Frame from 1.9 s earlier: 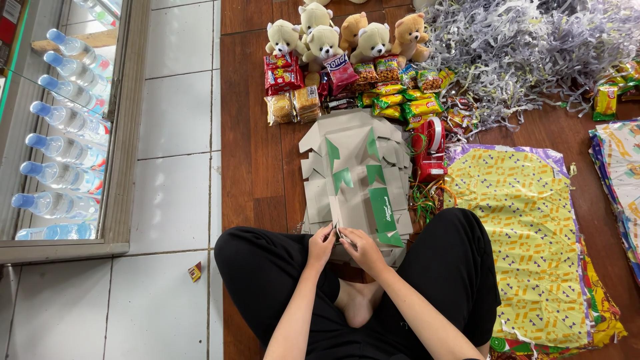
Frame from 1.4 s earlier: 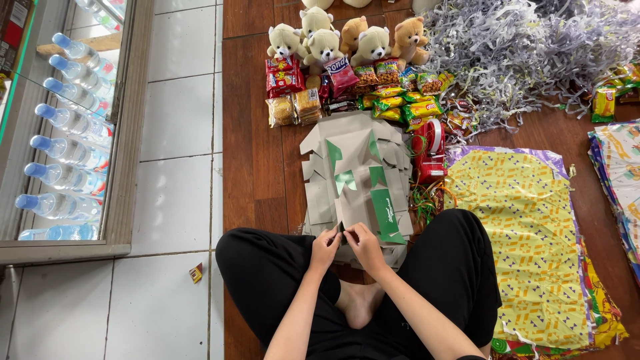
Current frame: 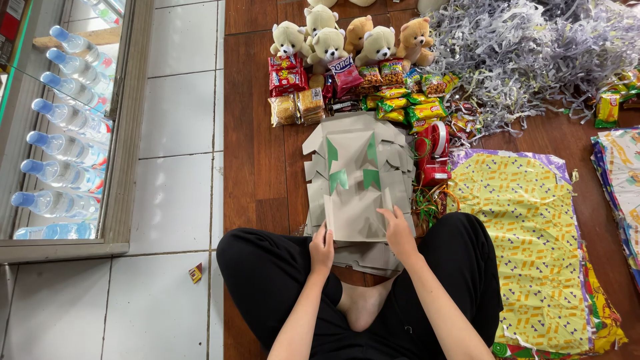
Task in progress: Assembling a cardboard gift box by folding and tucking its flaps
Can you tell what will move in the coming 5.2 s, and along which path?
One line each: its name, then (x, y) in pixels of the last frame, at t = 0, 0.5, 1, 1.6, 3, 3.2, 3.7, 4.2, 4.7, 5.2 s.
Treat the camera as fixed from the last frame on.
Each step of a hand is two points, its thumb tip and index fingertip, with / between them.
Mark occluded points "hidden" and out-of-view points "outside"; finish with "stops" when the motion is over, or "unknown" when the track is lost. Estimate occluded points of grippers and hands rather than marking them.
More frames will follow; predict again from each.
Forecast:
left hand: (330, 229)/(326, 219) (329, 227)/(326, 217) (331, 228)/(328, 218) (331, 228)/(328, 217) (332, 228)/(329, 217) (332, 228)/(329, 217) (329, 229)/(327, 217) (331, 229)/(329, 218) (330, 239)/(328, 220) (332, 241)/(333, 220)
right hand: (390, 222)/(380, 212) (367, 229)/(381, 208) (387, 217)/(391, 216) (392, 220)/(397, 219) (392, 215)/(397, 212) (389, 215)/(397, 215) (381, 210)/(384, 206) (383, 205)/(386, 207) (391, 213)/(391, 215) (372, 211)/(369, 205)

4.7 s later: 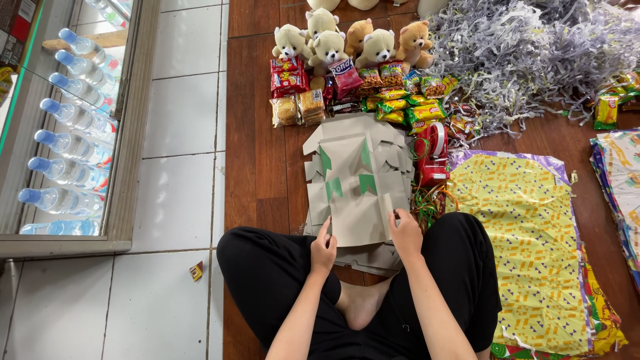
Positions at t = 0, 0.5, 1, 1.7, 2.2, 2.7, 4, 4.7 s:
green and gray cardboard box: (353, 191) (356, 192) (368, 194) (361, 194) (361, 192) (361, 193) (364, 199) (368, 204)
right hand: (392, 212)/(392, 214) (372, 209)/(369, 204) (348, 197)/(355, 185) (356, 198)/(359, 185) (352, 204)/(346, 200) (350, 192)/(354, 176) (340, 211)/(343, 212) (339, 219)/(342, 220)

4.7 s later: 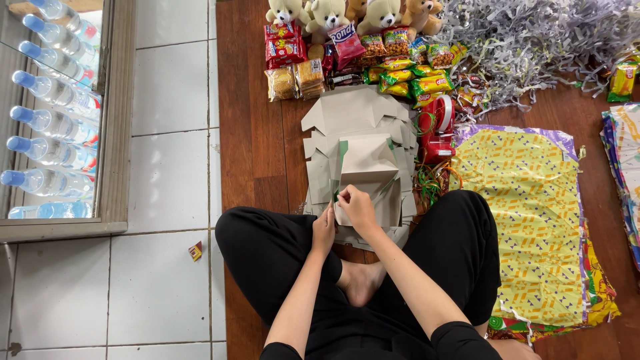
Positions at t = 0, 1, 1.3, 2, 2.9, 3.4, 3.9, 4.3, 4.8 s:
green and gray cardboard box: (368, 182) (364, 177) (365, 183) (349, 173) (365, 160) (361, 169) (359, 172) (356, 180) (357, 183)
left hand: (331, 208)/(332, 200) (331, 213)/(334, 202) (334, 215)/(336, 204) (327, 209)/(323, 197) (335, 215)/(325, 195) (341, 217)/(344, 204) (339, 216)/(335, 206) (334, 219)/(335, 217) (337, 223)/(340, 220)
right hand: (338, 197)/(342, 199) (337, 202)/(341, 205) (339, 211)/(343, 214) (351, 215)/(338, 203) (380, 197)/(390, 191) (366, 202)/(364, 199) (374, 198)/(372, 195) (363, 211)/(369, 212) (360, 211)/(357, 203)

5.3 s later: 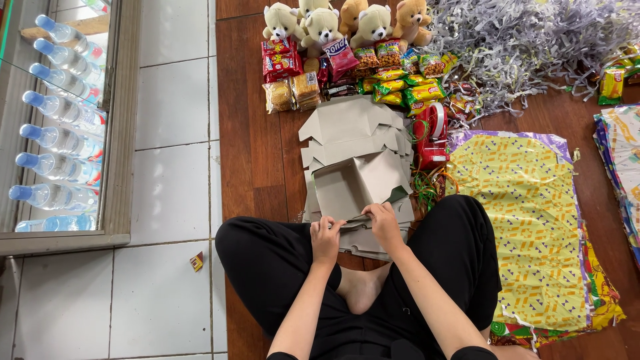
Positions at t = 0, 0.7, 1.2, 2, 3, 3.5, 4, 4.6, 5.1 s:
green and gray cardboard box: (358, 188) (356, 188) (354, 190) (353, 189) (357, 191) (354, 191) (353, 186) (348, 182) (346, 181)
left hand: (337, 226)/(343, 227) (337, 229)/(344, 223) (341, 229)/(346, 225) (338, 229)/(339, 226) (341, 229)/(343, 229) (341, 229)/(343, 229) (338, 227)/(339, 226) (367, 236)/(372, 229) (331, 228)/(341, 222)
right hand: (367, 212)/(364, 216) (367, 215)/(364, 220) (363, 219)/(357, 223) (360, 218)/(357, 220) (358, 223)/(361, 224) (357, 224)/(361, 225) (360, 216)/(358, 205) (369, 203)/(376, 199) (379, 200)/(381, 195)

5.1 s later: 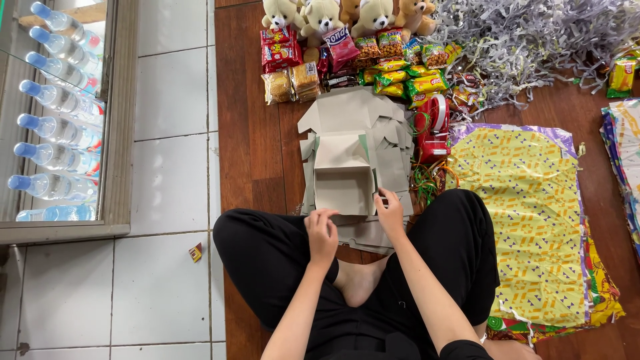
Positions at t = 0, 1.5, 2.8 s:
left hand: (327, 221)/(337, 215) (331, 208)/(326, 195) (329, 207)/(327, 195)

